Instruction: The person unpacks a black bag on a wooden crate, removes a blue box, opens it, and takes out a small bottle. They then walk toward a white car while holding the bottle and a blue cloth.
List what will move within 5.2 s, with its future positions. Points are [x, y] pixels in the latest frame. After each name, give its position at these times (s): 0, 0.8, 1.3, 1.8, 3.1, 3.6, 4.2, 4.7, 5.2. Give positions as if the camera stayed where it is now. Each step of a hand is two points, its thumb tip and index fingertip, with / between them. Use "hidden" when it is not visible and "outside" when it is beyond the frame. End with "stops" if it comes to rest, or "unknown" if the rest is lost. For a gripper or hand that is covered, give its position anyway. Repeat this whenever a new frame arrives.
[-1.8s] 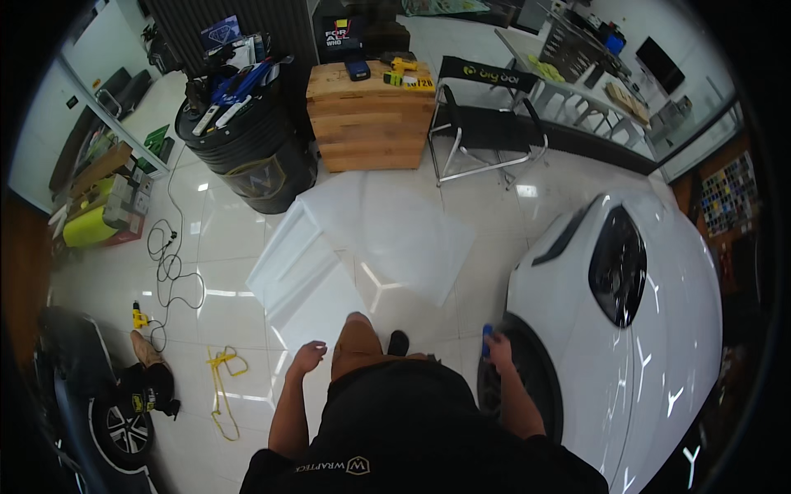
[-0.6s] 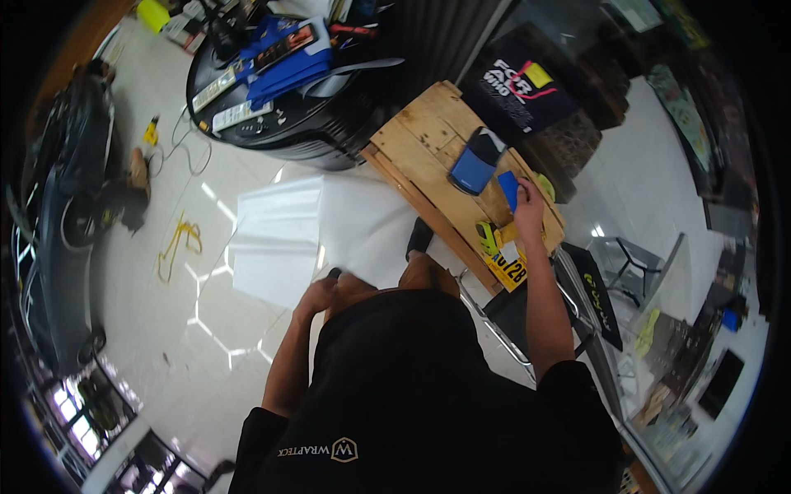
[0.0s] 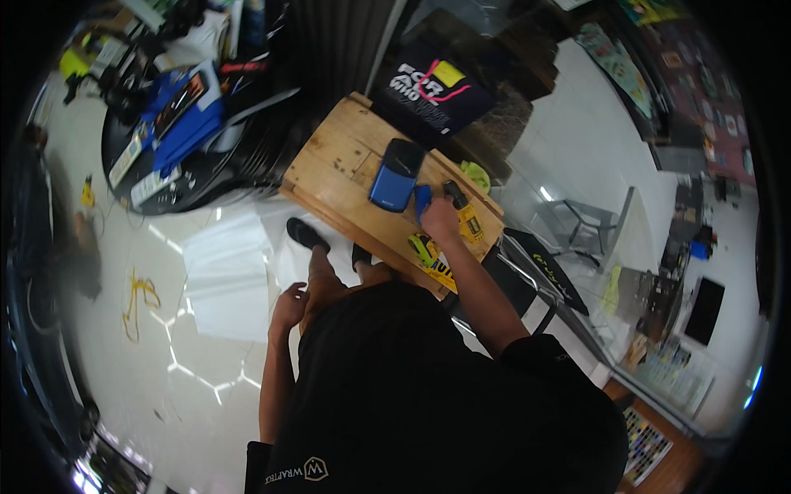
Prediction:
black paper bag with pink handles: [431, 93] [404, 102] [358, 121] [369, 110] [365, 167] [370, 150] [355, 154] [345, 164] [342, 167]
yellow sticky note: [446, 74] [408, 83] [367, 114] hidden hidden [360, 166] [364, 181] [398, 187] [401, 196]
left hand: [307, 292]/[304, 284] [302, 208]/[306, 188] [325, 162]/[315, 140] [359, 136]/[351, 113] [335, 202]/[329, 200] [363, 185]/[353, 159] [356, 206]/[349, 165] [350, 201]/[344, 166] [354, 199]/[340, 167]
right hand: [430, 202]/[434, 197] [432, 88]/[437, 83] [384, 97]/[383, 83] [378, 129]/[380, 113] [388, 167]/[386, 162] [410, 138]/[399, 120] [357, 171]/[353, 181] [402, 163]/[382, 177] [409, 180]/[392, 190]

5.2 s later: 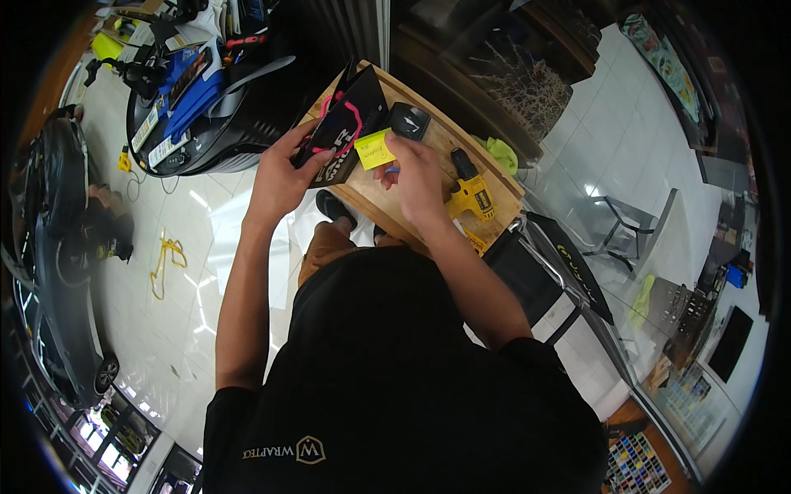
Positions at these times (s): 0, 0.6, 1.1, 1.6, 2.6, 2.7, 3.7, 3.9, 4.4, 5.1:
black paper bag with pink handles: [344, 130] [345, 129] [343, 130] [338, 130] [330, 125] [331, 125] [325, 114] [335, 106] [343, 103] [325, 127]
yellow sticky note: [374, 149] [399, 201] stops
left hand: [330, 154]/[321, 123] [328, 157]/[323, 121] [346, 172]/[338, 137] [309, 162]/[320, 143] [348, 153]/[355, 140] [347, 153]/[354, 139] [332, 156]/[328, 155] [333, 149]/[331, 145] [333, 147]/[333, 140] [220, 145]/[228, 131]
right hand: [389, 135]/[374, 146] [362, 145]/[358, 130] [355, 132]/[353, 106] [347, 137]/[336, 114] [356, 136]/[361, 150] [356, 138]/[363, 151] [341, 153]/[355, 157] [340, 149]/[357, 153] [343, 146]/[359, 157] [341, 141]/[358, 152]

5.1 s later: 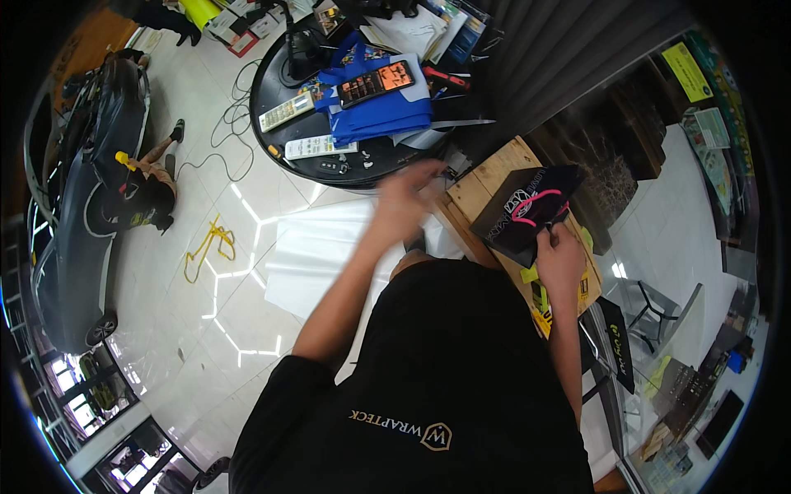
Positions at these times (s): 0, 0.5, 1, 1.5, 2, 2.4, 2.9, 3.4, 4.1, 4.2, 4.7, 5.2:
black paper bag with pink handles: [528, 210] [526, 207] [544, 198] [542, 198] [535, 196] [535, 197] [535, 197] [535, 197] [537, 194] [541, 189] [556, 183] [550, 189]
yellow and black screwdriver: [274, 152] [271, 147] [535, 267] [582, 241] [581, 233] [574, 228] [575, 226] [577, 226] [577, 216] [577, 216] [569, 218] [561, 219]
left hand: [429, 185]/[430, 172] [277, 141]/[266, 143] [519, 271]/[536, 238] [532, 236]/[543, 194] [530, 224]/[546, 197] [530, 224]/[543, 198] [528, 224]/[543, 197] [527, 224]/[542, 196] [537, 229]/[551, 199] [543, 229]/[558, 197] [559, 226]/[575, 211] [550, 230]/[563, 213]
right hand: [542, 229]/[548, 240] [543, 230]/[552, 231] [537, 248]/[521, 243] [576, 242]/[580, 232] [567, 224]/[575, 225] [559, 219]/[568, 222] [561, 218]/[570, 222] [564, 218]/[572, 221] [565, 209]/[572, 217] [566, 208]/[574, 214] [584, 200]/[610, 183] [640, 210]/[670, 181]

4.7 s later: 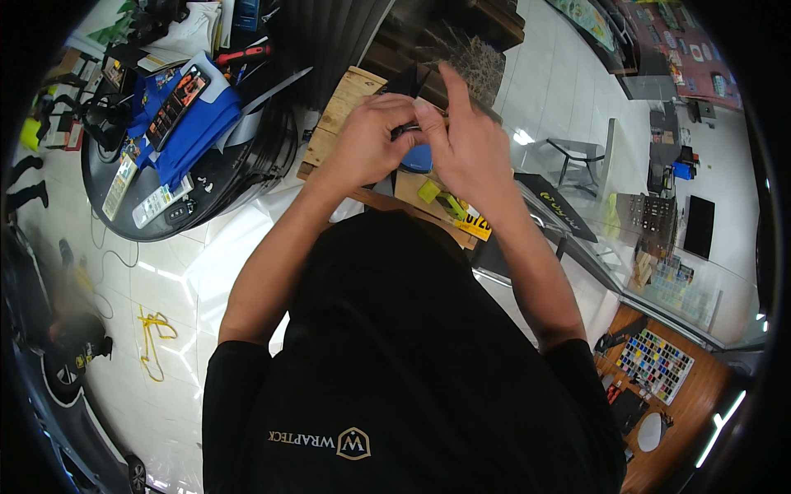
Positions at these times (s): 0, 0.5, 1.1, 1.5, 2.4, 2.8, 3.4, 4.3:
black paper bag with pink handles: [398, 96] [395, 107] [388, 102] [393, 111] [397, 110] [397, 111] [394, 112] [407, 126]
yellow and black screwdriver: [429, 129] [418, 136] [435, 135] [448, 138] [452, 141] [447, 140] [438, 145] [472, 115]
left hand: [424, 140]/[435, 115] [417, 148]/[423, 123] [418, 149]/[421, 108] [398, 146]/[401, 108] [401, 141]/[399, 139] [399, 143]/[400, 139] [401, 149]/[397, 149] [386, 135]/[381, 139]
right hand: [436, 100]/[464, 66] [513, 81]/[540, 33] [446, 133]/[443, 116] [462, 133]/[457, 133] [434, 135]/[444, 131] [428, 136]/[442, 131] [422, 145]/[441, 136] [456, 111]/[468, 104]

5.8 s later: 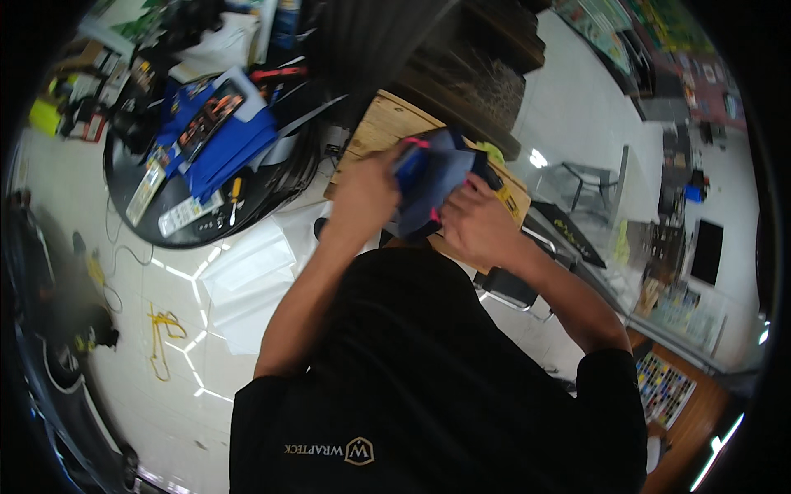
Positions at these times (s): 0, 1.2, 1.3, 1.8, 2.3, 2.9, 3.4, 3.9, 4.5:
black paper bag with pink handles: [430, 177] [413, 150] [418, 142] [414, 157] [406, 161] [409, 154] [392, 166] [415, 162] [395, 188]
shiny blue box: [412, 167] [540, 196] [543, 201] [366, 218] [327, 274] [419, 255] [406, 265] [410, 257] [437, 249]
shiny blue box: hidden hidden hidden hidden hidden hidden [394, 183] [417, 170] [479, 144]
left hand: [389, 170]/[396, 147] [389, 164]/[390, 141] [403, 162]/[401, 128] [421, 263]/[353, 196] [350, 301]/[293, 280] [405, 294]/[411, 238] [386, 292]/[397, 241] [396, 285]/[406, 229] [436, 283]/[426, 227]
right hand: [446, 222]/[447, 212] [561, 243]/[572, 193] [564, 248]/[573, 209] [456, 165]/[444, 145] [403, 180]/[394, 172] [393, 190]/[396, 174] [422, 203]/[408, 156] [420, 188]/[436, 139] [498, 170]/[516, 94]

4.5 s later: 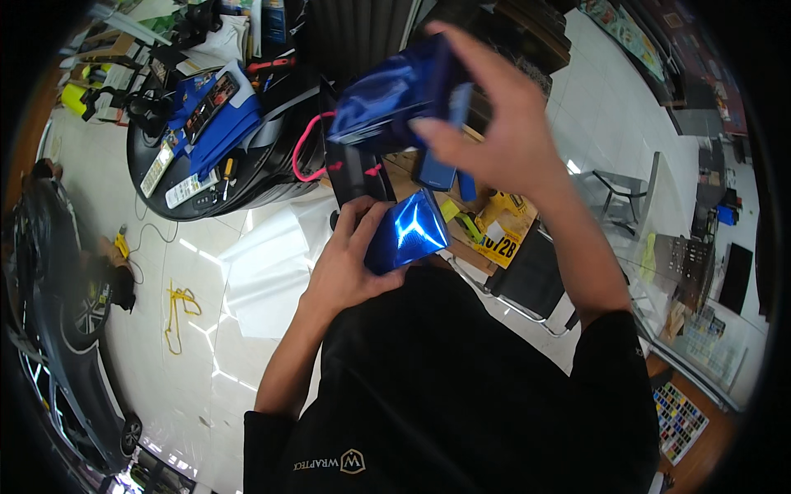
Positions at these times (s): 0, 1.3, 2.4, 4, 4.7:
black paper bag with pink handles: [352, 163] [378, 157] stops
shiny blue box: [405, 232] [408, 251] [423, 248] [416, 256] [393, 273]
shiny blue box: [398, 99] [496, 208] [479, 238] [471, 246] [491, 224]
left hand: [399, 267]/[387, 205] [367, 242]/[413, 216] [384, 235]/[413, 219] [384, 235]/[406, 226] [355, 244]/[404, 214]
right hand: [425, 125]/[438, 41] [539, 163]/[486, 155] [510, 183]/[477, 191] [503, 192]/[474, 197] [502, 182]/[485, 167]

